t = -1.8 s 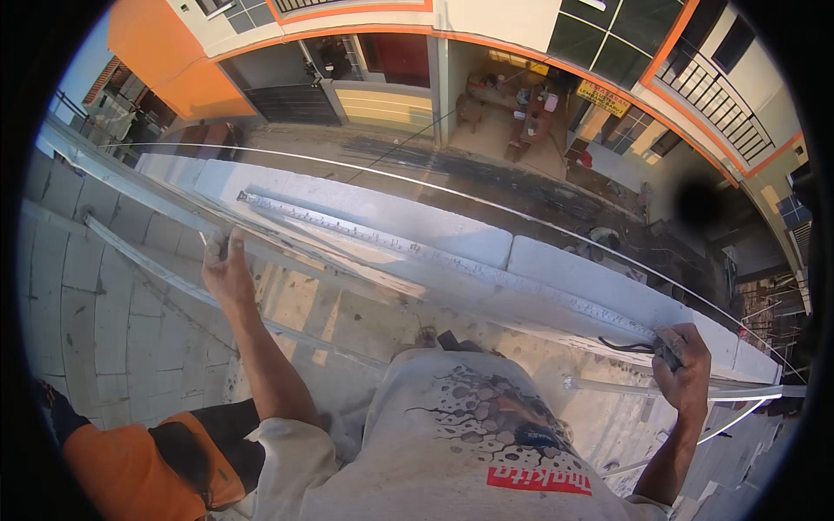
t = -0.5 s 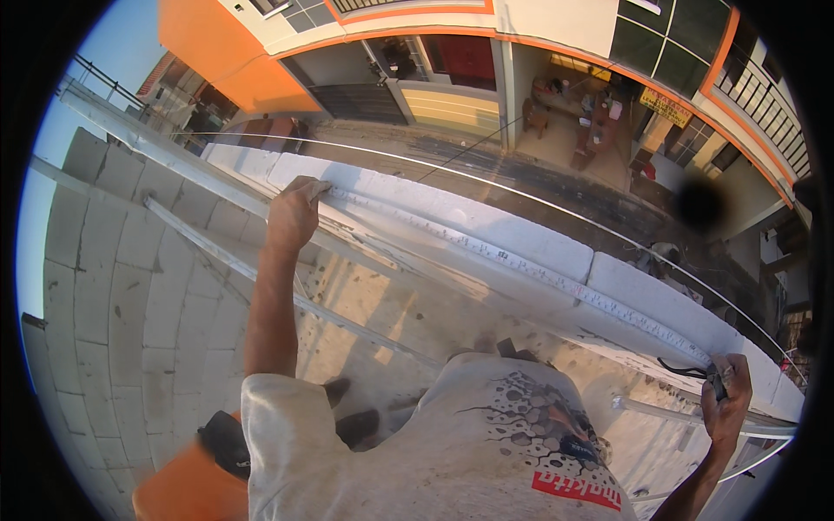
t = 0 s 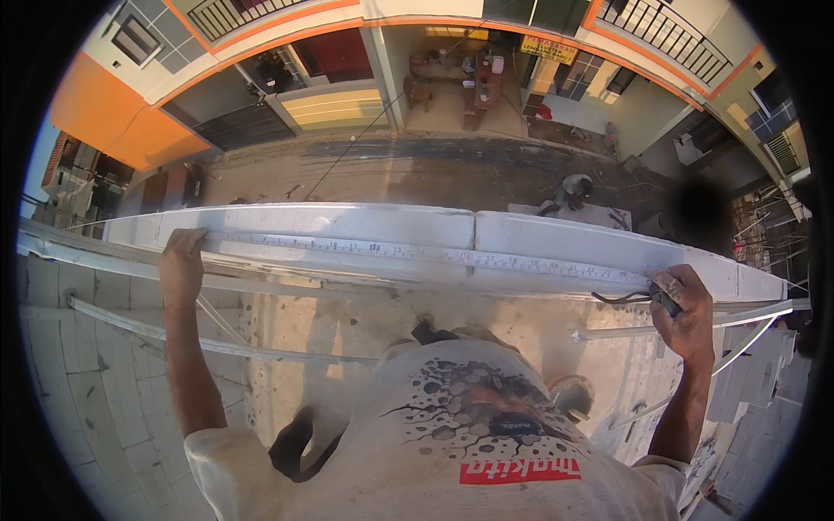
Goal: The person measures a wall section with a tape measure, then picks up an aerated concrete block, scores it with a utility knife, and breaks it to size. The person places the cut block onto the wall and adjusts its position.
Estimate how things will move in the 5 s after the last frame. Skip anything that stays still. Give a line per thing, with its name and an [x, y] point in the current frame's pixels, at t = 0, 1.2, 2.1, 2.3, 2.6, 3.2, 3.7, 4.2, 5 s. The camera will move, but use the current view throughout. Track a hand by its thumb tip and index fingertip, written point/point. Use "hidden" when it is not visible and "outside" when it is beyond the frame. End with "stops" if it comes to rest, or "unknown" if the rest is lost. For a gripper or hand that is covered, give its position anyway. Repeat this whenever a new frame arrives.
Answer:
tape measure: [666, 300] [659, 300] [655, 304] [653, 303] [655, 302] [650, 299] [654, 312] [617, 372] [452, 358]
left hand: [196, 240]/[199, 230] [187, 233]/[187, 224] [196, 230]/[194, 225] [196, 226]/[195, 220] [195, 239]/[193, 234] [197, 230]/[195, 228] [185, 246]/[185, 241] [211, 164]/[213, 152] [469, 329]/[476, 316]
right hand: [658, 310]/[659, 277] [649, 311]/[650, 278] [657, 309]/[658, 280] [659, 306]/[659, 281] [657, 306]/[660, 280] [661, 309]/[660, 280] [659, 324]/[663, 299] [631, 361]/[620, 346] [490, 315]/[482, 336]

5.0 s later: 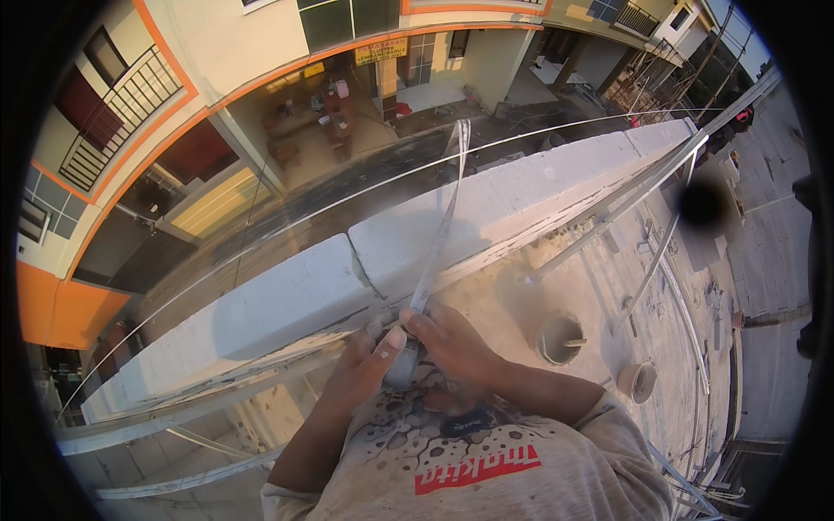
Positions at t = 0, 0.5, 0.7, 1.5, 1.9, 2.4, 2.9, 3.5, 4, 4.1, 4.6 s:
tape measure: [400, 365] [358, 393] [335, 409] [322, 348] [328, 322] [302, 331] [302, 330] [306, 325] [345, 309] [346, 309] [362, 307]
left hand: [394, 333]/[401, 320] [370, 383]/[364, 389] [341, 396]/[332, 401] [300, 332]/[290, 346] [320, 302]/[301, 316] [335, 291]/[310, 309] [337, 289]/[313, 310] [337, 289]/[315, 313] [323, 297]/[304, 314] [317, 300]/[299, 314] [316, 305]/[298, 321]
right hand: [406, 312]/[417, 333] [468, 244]/[454, 262] [513, 229]/[499, 239] [630, 153]/[623, 162] [635, 157]/[636, 148] [639, 152]/[637, 144] [640, 151]/[636, 143] [640, 152]/[638, 144] [637, 155]/[634, 148] [636, 154]/[633, 148] [630, 139]/[625, 135]

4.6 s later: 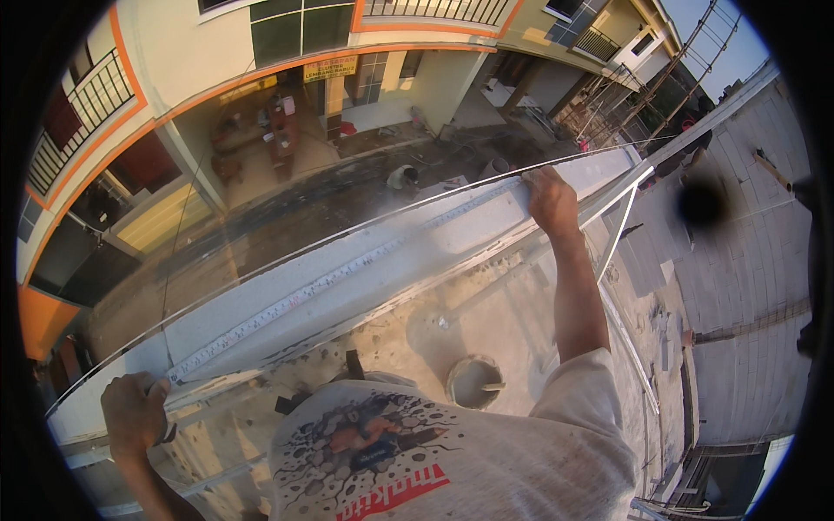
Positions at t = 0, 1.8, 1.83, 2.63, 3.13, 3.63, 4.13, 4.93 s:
tape measure: [159, 413] [281, 488] [284, 490] [368, 493] [480, 429] [560, 449] [523, 490] [576, 427]
left hand: [159, 387]/[151, 397] [292, 485]/[289, 486] [294, 490]/[292, 490] [371, 472]/[364, 455] [475, 430]/[474, 418] [485, 436]/[472, 429] [503, 368]/[497, 360] [544, 394]/[530, 394]
right hand: [536, 182]/[530, 176] [557, 258]/[554, 247] [555, 261]/[552, 250] [417, 473]/[409, 459] [470, 447]/[468, 421] [555, 450]/[558, 446] [519, 492]/[525, 489] [574, 425]/[574, 426]

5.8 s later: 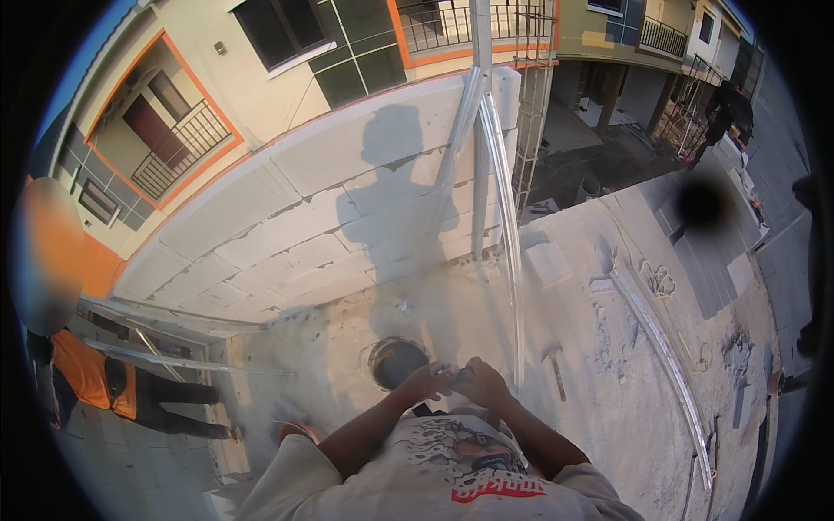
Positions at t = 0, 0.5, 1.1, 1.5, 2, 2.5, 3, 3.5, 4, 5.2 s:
tape measure: [461, 376] [425, 390] [405, 396] [418, 377] [468, 329] [398, 376] [373, 430] [262, 509] outside outside
left hand: [453, 370]/[453, 376] [398, 393]/[404, 398] [342, 410]/[351, 412] [339, 406]/[347, 410] [413, 461]/[417, 464] [423, 487]/[428, 487] outside outside outside outside
right hand: [455, 390]/[469, 369] [412, 404]/[428, 384] [386, 411]/[399, 392] [402, 388]/[411, 371] [452, 340]/[454, 327] [385, 393]/[383, 382] [361, 454]/[356, 437] outside/[254, 517] outside outside/[224, 519]

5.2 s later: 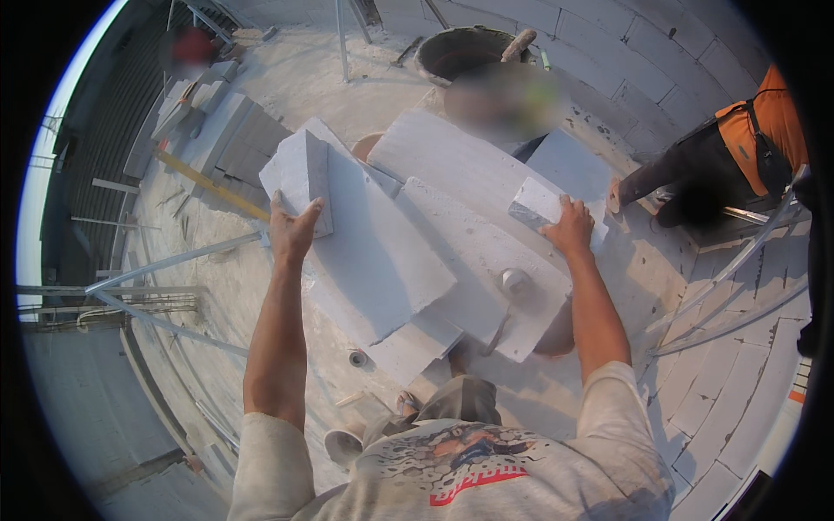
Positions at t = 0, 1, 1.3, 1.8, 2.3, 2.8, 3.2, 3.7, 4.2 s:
tape measure: [516, 281] [507, 276] [513, 271] [405, 381] [338, 387] [370, 404] [468, 457] [491, 418] [480, 401]
short narrow concrete block offcut: [305, 182] [492, 169] stops
flat square concrete block offcut: [376, 287] [376, 287] [376, 287] [376, 287] [376, 287] [376, 287] [376, 287] [368, 279] [362, 316]
left hand: [319, 201]/[281, 195] [383, 223]/[365, 207] [325, 289]/[318, 277] [336, 373]/[353, 377] [296, 393]/[310, 380] [321, 389]/[321, 387] [291, 302]/[301, 301] [383, 266]/[353, 275] [348, 313]/[339, 321]
right hand: [544, 230]/[563, 198] [500, 296]/[513, 260] [499, 294]/[518, 260] [375, 402]/[383, 371] [300, 380]/[308, 377] [339, 421]/[348, 397] [435, 454]/[446, 443] [466, 409]/[472, 401] [459, 395]/[461, 392]

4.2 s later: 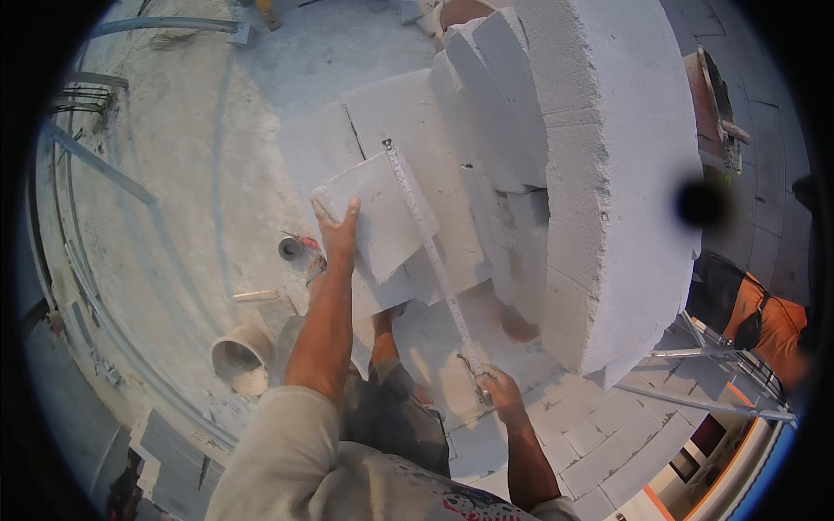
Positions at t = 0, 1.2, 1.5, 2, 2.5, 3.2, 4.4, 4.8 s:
tape measure: [483, 387] [480, 340] [479, 346] [430, 386] [399, 416] [407, 447] [434, 461] [459, 459]
flat square concrete block offcut: [375, 215] [425, 194] [425, 194] [425, 194] [425, 194] [425, 194] [425, 194] hidden
left hand: [355, 201]/[317, 199] [336, 255]/[322, 256] [347, 266]/[334, 266] [322, 236]/[315, 235] [391, 234]/[373, 226] [474, 410]/[476, 397] [441, 359]/[433, 349] [510, 330]/[505, 326]
right hand: [482, 382]/[476, 376] [474, 331]/[473, 325] [475, 336]/[475, 331] [419, 386]/[431, 374] [390, 418]/[391, 414] [417, 450]/[410, 446] [440, 456]/[438, 453] [458, 462]/[452, 459]

